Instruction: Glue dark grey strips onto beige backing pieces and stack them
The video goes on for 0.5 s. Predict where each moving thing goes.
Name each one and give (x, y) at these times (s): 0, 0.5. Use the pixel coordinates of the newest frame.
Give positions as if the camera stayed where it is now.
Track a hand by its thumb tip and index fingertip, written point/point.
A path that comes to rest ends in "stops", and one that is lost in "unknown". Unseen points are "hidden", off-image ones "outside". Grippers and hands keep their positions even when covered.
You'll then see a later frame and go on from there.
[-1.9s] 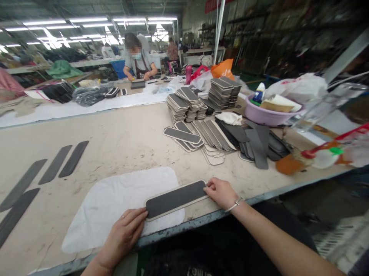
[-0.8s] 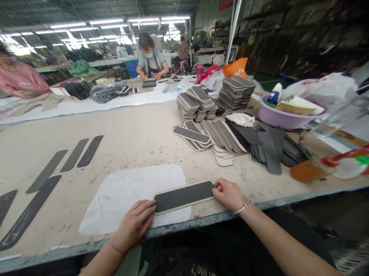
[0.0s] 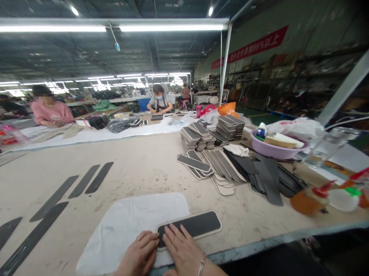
left hand: (153, 249)/(162, 245) (152, 245)/(159, 236)

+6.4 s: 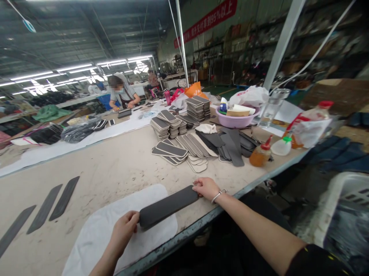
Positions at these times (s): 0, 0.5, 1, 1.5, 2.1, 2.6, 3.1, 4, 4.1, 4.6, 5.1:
left hand: (141, 212)/(141, 219) (140, 212)/(142, 219) (143, 212)/(141, 220) (144, 211)/(142, 220) (140, 228)/(145, 221) (140, 229)/(145, 223) (140, 228)/(145, 224) (140, 229)/(144, 227) (138, 228)/(143, 225) (157, 233)/(156, 211) (152, 238)/(150, 216)
right hand: (194, 189)/(192, 185) (192, 189)/(193, 189) (192, 190)/(194, 190) (193, 189)/(194, 190) (192, 190)/(194, 190) (192, 189)/(193, 190) (193, 189)/(193, 191) (185, 211)/(186, 190) (185, 211)/(187, 189) (186, 212)/(187, 190) (189, 200)/(186, 182)

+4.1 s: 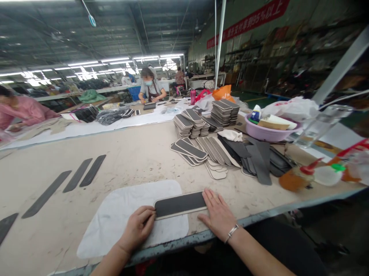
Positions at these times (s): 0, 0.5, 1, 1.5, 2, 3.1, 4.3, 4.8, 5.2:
dark grey strip: (182, 203) (182, 203) (184, 204) (181, 199) (182, 193) (178, 192) (182, 195) (183, 195) (183, 198)
beige backing piece: (182, 205) (183, 205) (184, 205) (181, 201) (183, 194) (178, 193) (182, 196) (183, 196) (182, 200)
left hand: (153, 216)/(157, 215) (169, 227)/(171, 206) (164, 230)/(165, 209) (148, 213)/(143, 200) (164, 198)/(164, 194) (158, 202)/(158, 197) (159, 202)/(161, 198) (160, 200)/(162, 197) (153, 196)/(158, 203)
right hand: (200, 214)/(204, 192) (200, 215)/(203, 193) (205, 205)/(203, 185) (204, 196)/(202, 195) (209, 185)/(209, 189) unknown

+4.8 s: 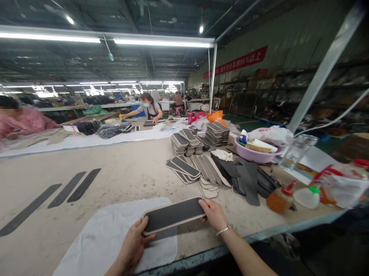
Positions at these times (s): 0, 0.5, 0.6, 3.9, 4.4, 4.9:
dark grey strip: (174, 215) (174, 219) (174, 204) (187, 168) stops
beige backing piece: (174, 215) (174, 220) (174, 205) (186, 168) stops
dark grey strip: outside outside outside outside (34, 268) (170, 237)
left hand: (151, 218)/(153, 216) (144, 214)/(148, 221) (138, 213)/(144, 213) outside unknown
right hand: (200, 201)/(201, 209) (193, 207)/(190, 206) (192, 193)/(189, 191) unknown

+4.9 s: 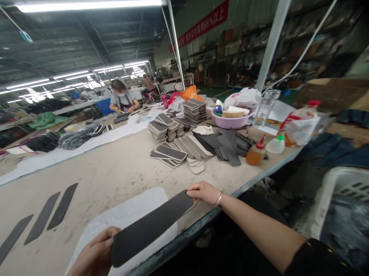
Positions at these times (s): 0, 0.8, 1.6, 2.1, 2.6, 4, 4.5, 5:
dark grey strip: (153, 228) (166, 216) (168, 214) (168, 214) (167, 214) (159, 219) (164, 216) (166, 216)
beige backing piece: (170, 217) (170, 217) (170, 217) (170, 216) (170, 215) (162, 220) (167, 216) (168, 217)
right hand: (186, 194)/(185, 195) (189, 195)/(190, 194) (188, 195)/(190, 195) (188, 195)/(190, 195) (188, 196)/(191, 195) (173, 208)/(170, 194) (174, 226)/(170, 217) (146, 247)/(148, 218)

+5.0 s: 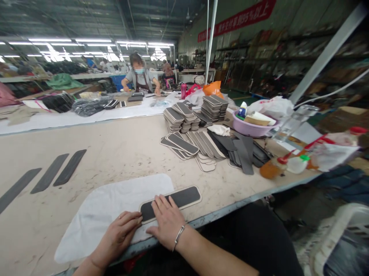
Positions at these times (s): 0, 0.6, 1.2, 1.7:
dark grey strip: (171, 203) (168, 205) (169, 204) (167, 209)
left hand: (137, 225)/(144, 220) (138, 219)/(143, 207) (143, 231)/(147, 207) (144, 231)/(146, 207)
right hand: (150, 227)/(154, 200) (185, 210)/(191, 189) (187, 207)/(191, 189) (195, 199)/(192, 183)

